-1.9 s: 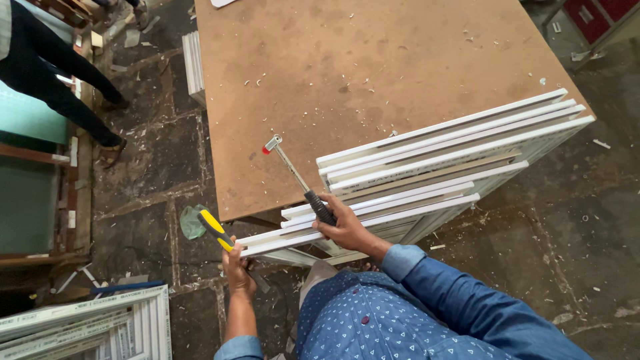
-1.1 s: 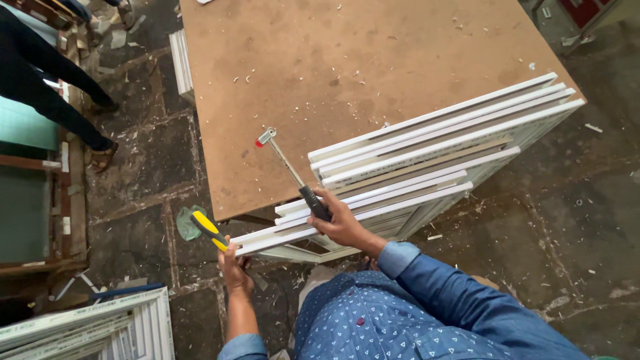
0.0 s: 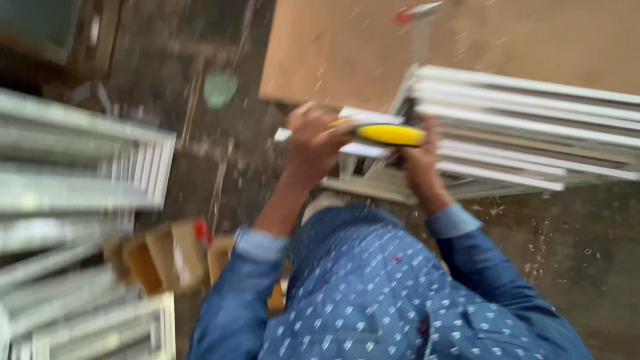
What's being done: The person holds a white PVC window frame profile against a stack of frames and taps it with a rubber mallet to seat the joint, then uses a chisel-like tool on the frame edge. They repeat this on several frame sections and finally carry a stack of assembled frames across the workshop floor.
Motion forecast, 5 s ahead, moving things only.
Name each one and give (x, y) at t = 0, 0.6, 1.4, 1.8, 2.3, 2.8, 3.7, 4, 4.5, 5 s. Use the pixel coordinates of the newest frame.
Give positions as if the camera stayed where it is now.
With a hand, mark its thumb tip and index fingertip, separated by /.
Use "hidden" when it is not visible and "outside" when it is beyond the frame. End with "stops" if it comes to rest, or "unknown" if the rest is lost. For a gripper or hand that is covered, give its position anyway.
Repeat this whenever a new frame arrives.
red-tipped metal mallet with black grip: (416, 80) (511, 157) (465, 179) (470, 178) (464, 182) (512, 170) (487, 174) stops
chisel with yellow and grey handle: (360, 130) (355, 146) stops
left hand: (347, 140)/(351, 127) (372, 158)/(355, 135) (369, 152)/(349, 128) (366, 150)/(345, 125) (367, 156)/(348, 131) stops
right hand: (397, 142)/(417, 112) (466, 203)/(494, 189) (447, 227)/(457, 206) (458, 224)/(457, 225) (450, 224)/(455, 219) (466, 208)/(476, 212) (450, 211)/(459, 212) stops

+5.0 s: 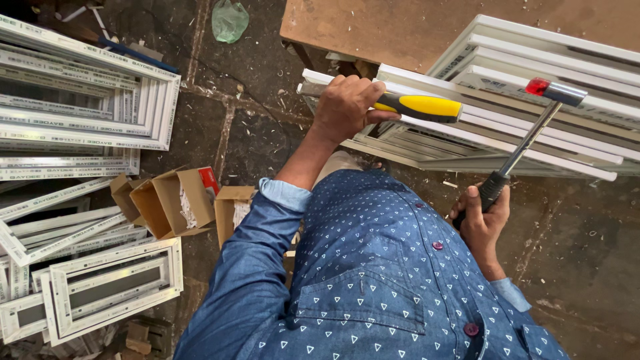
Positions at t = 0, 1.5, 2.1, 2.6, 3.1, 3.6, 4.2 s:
red-tipped metal mallet with black grip: (520, 151) (481, 153) (608, 171) (606, 155) (547, 63) (512, 41) (520, 58)
chisel with yellow and grey handle: (383, 101) (375, 91) (378, 93) (381, 113) (274, 85) (283, 76) (275, 66)
white PVC window frame: (456, 133) (451, 128) (453, 128) (453, 135) (453, 127) (456, 120) (463, 127)
left hand: (397, 119)/(379, 88) (391, 106)/(371, 79) (393, 112)/(376, 83) (391, 132)/(374, 105) (295, 85)/(282, 90) (304, 81)/(303, 80) (299, 72)/(294, 80)
right hand: (473, 189)/(480, 190) (471, 194)/(476, 195) (557, 191)/(548, 185) (543, 179)/(541, 176) (492, 119)/(500, 119) (471, 95)/(477, 96) (475, 102)/(477, 106)

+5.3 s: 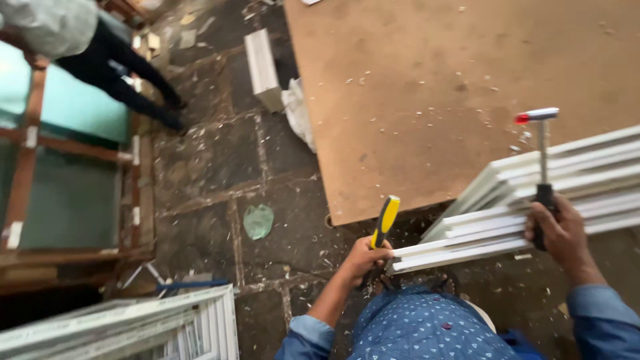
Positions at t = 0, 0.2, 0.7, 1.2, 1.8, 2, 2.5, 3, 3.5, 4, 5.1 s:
red-tipped metal mallet with black grip: (544, 172) (547, 169) (546, 169) (529, 139) (531, 167) (518, 162) (488, 169) (471, 167) (464, 170) (468, 163) (516, 181)
chisel with yellow and grey handle: (379, 236) (380, 237) (380, 235) (372, 232) (373, 230) (364, 233) (392, 234) (395, 239) (433, 254) (421, 250) (503, 193)
white PVC window frame: (525, 238) (523, 234) (520, 236) (482, 244) (508, 235) (482, 238) (497, 226) (503, 219) (507, 222) (517, 233) (512, 254)
left hand: (391, 253)/(389, 252) (395, 252)/(393, 252) (395, 251)/(392, 247) (389, 248)/(384, 241) (391, 244)/(383, 237) (381, 246)/(371, 242) (381, 212)/(384, 203) (387, 227)/(392, 218) (431, 262)/(434, 245) (417, 254)/(426, 239) (525, 210)/(511, 192)
right hand: (531, 203)/(531, 206) (537, 200)/(537, 204) (534, 199)/(536, 206) (505, 196)/(509, 202) (516, 198)/(519, 202) (488, 193)/(486, 207) (484, 202)/(488, 200) (472, 203)/(474, 197) (464, 208)/(468, 202) (463, 212)/(474, 208) (508, 217)/(502, 214)

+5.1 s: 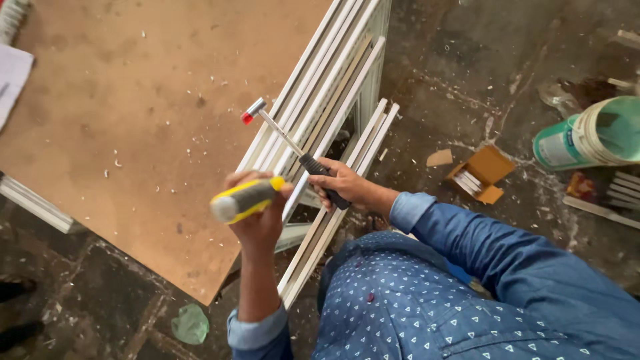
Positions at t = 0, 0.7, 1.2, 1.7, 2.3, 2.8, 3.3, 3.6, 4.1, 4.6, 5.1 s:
red-tipped metal mallet with black grip: (293, 147) (490, 136) (496, 148) (484, 153) (472, 158) (483, 152) (487, 182) (487, 182) (466, 204) (430, 290) (426, 262)
chisel with yellow and grey handle: (265, 190) (324, 139) (350, 154) (373, 126) (390, 152) (385, 163) (367, 154) (377, 159) (383, 159) (391, 162) (389, 157)
white PVC window frame: (338, 198) (354, 185) (363, 174) (369, 192) (390, 195) (367, 208) (362, 196) (367, 203) (368, 203) (376, 204) (369, 204)
left hand: (290, 188)/(271, 183) (333, 139)/(322, 131) (355, 149)/(349, 141) (391, 113)/(385, 112) (403, 152)/(393, 143) (384, 169)/(392, 157) (380, 163)/(369, 149) (390, 169)/(380, 157) (395, 165)/(385, 158) (403, 163)/(395, 153) (400, 157)/(393, 145)
right hand: (311, 178)/(310, 176) (475, 172)/(475, 169) (480, 188)/(483, 184) (446, 153)/(450, 148) (460, 153)/(465, 147) (463, 185)/(467, 185) (464, 212)/(469, 213) (466, 216)/(472, 211) (467, 246)/(487, 223) (513, 281)/(478, 271) (506, 277)/(470, 262)

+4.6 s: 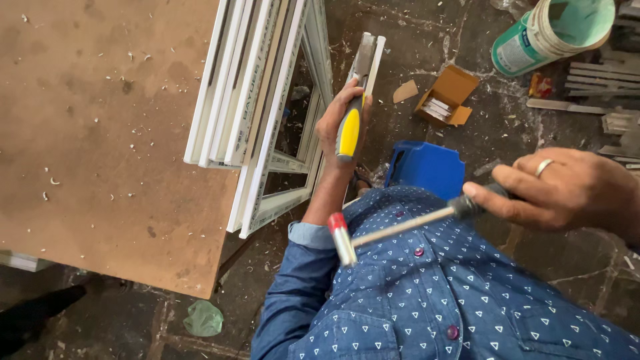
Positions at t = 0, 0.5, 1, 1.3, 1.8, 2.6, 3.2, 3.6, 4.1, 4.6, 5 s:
red-tipped metal mallet with black grip: (425, 220) (415, 194) (404, 226) (413, 188) (418, 209) (412, 202) (420, 182) (422, 180) (422, 213) (416, 179) (415, 207)
chisel with yellow and grey handle: (356, 100) (353, 95) (352, 90) (345, 87) (360, 100) (352, 96) (355, 95) (356, 95) (362, 98) (364, 97) (362, 91)
white PVC window frame: (351, 150) (345, 152) (345, 151) (345, 148) (341, 150) (337, 151) (337, 150) (338, 149) stops
left hand: (369, 99)/(358, 89) (365, 92)/(354, 81) (364, 89)/(351, 77) (358, 89)/(345, 76) (371, 102)/(363, 86) (367, 98)/(356, 82) (368, 96)/(356, 81) (370, 99)/(359, 81) (374, 101)/(364, 82) stops
right hand: (503, 189)/(469, 187) (496, 186)/(459, 181) (478, 196)/(445, 189) (494, 177)/(459, 163) (489, 196)/(465, 187) (481, 197)/(454, 179) (483, 186)/(466, 165) (484, 189)/(472, 165) (487, 185)/(462, 175) (493, 178)/(466, 161) (486, 185)/(455, 177)

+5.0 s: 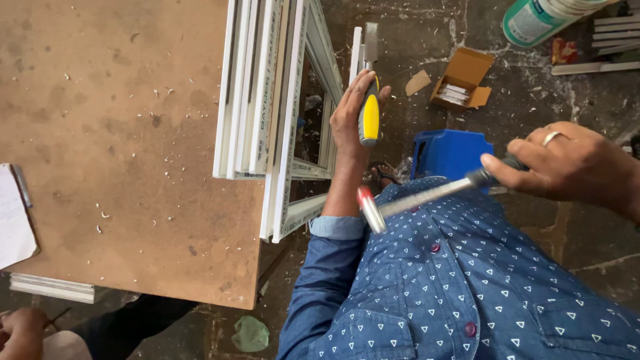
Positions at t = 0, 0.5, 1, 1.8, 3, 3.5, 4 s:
red-tipped metal mallet with black grip: (443, 192) (446, 185) (443, 185) (468, 218) (456, 172) (491, 70) (443, 53)
chisel with yellow and grey handle: (371, 86) (369, 93) (368, 93) (371, 92) (369, 88) (324, 114) (343, 118)
white PVC window frame: (360, 145) (357, 146) (356, 145) (358, 145) (356, 144) (339, 144) (337, 163)
left hand: (386, 91)/(371, 73) (382, 92)/(369, 80) (382, 92)/(369, 79) (385, 91)/(371, 79) (383, 94)/(369, 75) (332, 121)/(315, 115) (350, 122)/(340, 115)
right hand: (515, 159)/(480, 155) (519, 164)/(494, 154) (518, 164)/(491, 155) (528, 169)/(499, 167) (521, 161)/(501, 144) (485, 118)/(491, 100) (447, 88)/(446, 78)

